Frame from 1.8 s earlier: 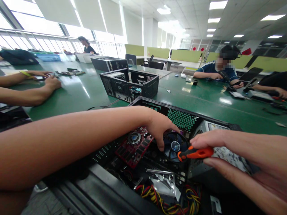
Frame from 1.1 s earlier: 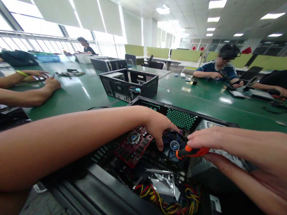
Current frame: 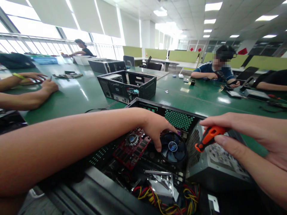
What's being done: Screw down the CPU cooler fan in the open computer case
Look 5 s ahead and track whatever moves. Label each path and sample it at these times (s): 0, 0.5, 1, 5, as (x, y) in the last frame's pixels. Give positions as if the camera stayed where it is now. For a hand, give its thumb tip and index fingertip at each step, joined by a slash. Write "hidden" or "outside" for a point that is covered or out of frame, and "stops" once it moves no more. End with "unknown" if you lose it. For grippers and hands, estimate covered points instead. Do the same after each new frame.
orange and black screwdriver: (198, 144) (208, 138) (205, 138) hidden

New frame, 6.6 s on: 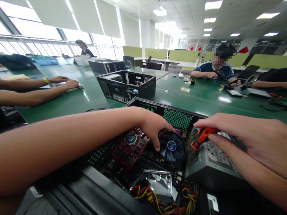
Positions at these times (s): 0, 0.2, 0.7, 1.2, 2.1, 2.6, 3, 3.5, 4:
orange and black screwdriver: (202, 137) (201, 137) (203, 140) (203, 144) (197, 152) (190, 153) (189, 152) (193, 159) (194, 159)
right hand: (211, 136)/(194, 132) (207, 136)/(194, 132) (202, 166)/(195, 150) (198, 162)/(198, 151) (204, 155)/(190, 148) (200, 155)/(179, 152) (207, 178)/(190, 166) (197, 167)/(189, 163) (200, 165)/(187, 160)

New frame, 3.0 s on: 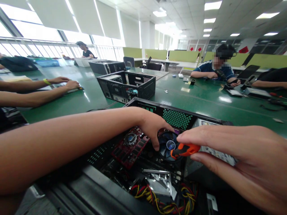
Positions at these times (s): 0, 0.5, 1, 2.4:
orange and black screwdriver: (185, 150) (189, 157) (190, 157) (176, 141)
left hand: (157, 153)/(176, 135) (157, 154)/(176, 136) (157, 154)/(176, 135) (154, 148)/(183, 133)
right hand: (202, 175)/(185, 163) (192, 165)/(185, 161) (195, 163)/(183, 158) (197, 151)/(169, 140)

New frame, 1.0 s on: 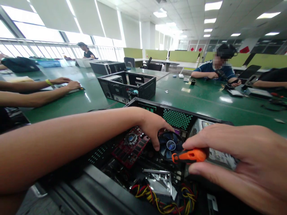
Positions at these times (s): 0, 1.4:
orange and black screwdriver: (189, 156) (175, 140)
left hand: (156, 153)/(176, 135) (153, 147)/(182, 133)
right hand: (193, 162)/(182, 158) (196, 150)/(168, 140)

